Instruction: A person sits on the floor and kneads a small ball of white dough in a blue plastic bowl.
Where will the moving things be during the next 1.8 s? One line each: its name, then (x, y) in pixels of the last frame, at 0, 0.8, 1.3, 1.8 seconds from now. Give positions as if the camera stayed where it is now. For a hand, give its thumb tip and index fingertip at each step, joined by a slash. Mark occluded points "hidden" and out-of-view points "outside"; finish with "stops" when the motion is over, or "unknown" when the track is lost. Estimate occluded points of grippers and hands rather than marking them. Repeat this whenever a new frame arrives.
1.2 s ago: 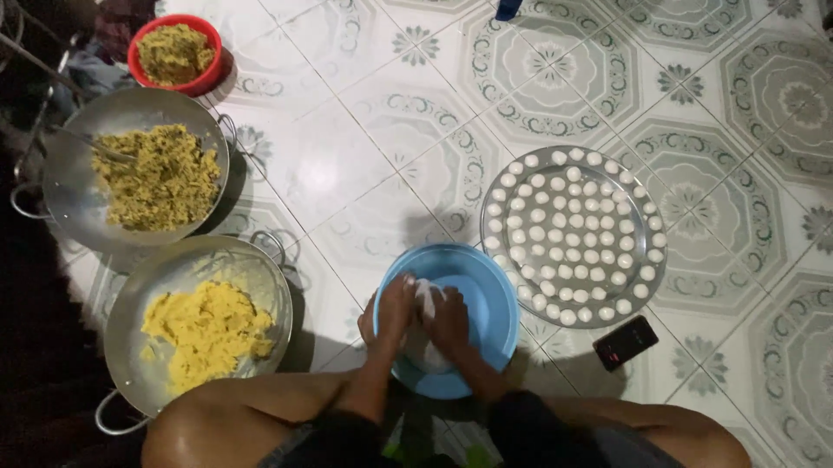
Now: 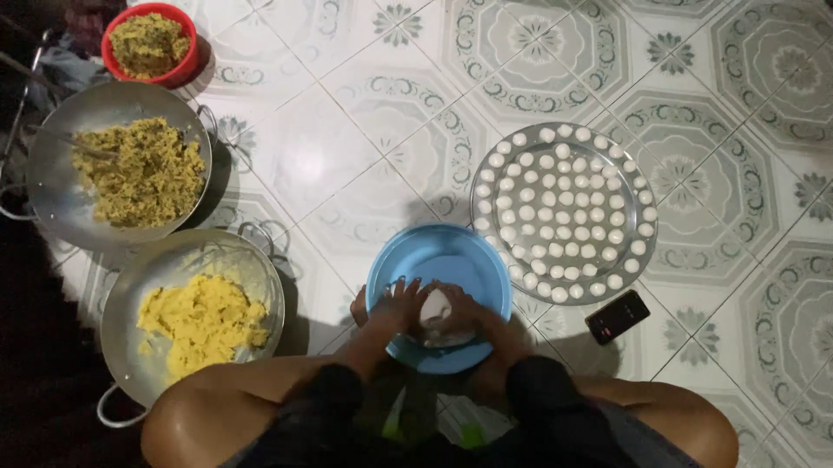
white dough ball: (439, 316) (427, 297) (416, 308) (428, 315)
left hand: (424, 335)/(430, 284) (421, 288)/(421, 251) (409, 257)/(407, 250) (417, 301)/(417, 291)
right hand: (427, 332)/(438, 281) (418, 300)/(445, 291) (410, 273)/(425, 257) (423, 330)/(433, 270)

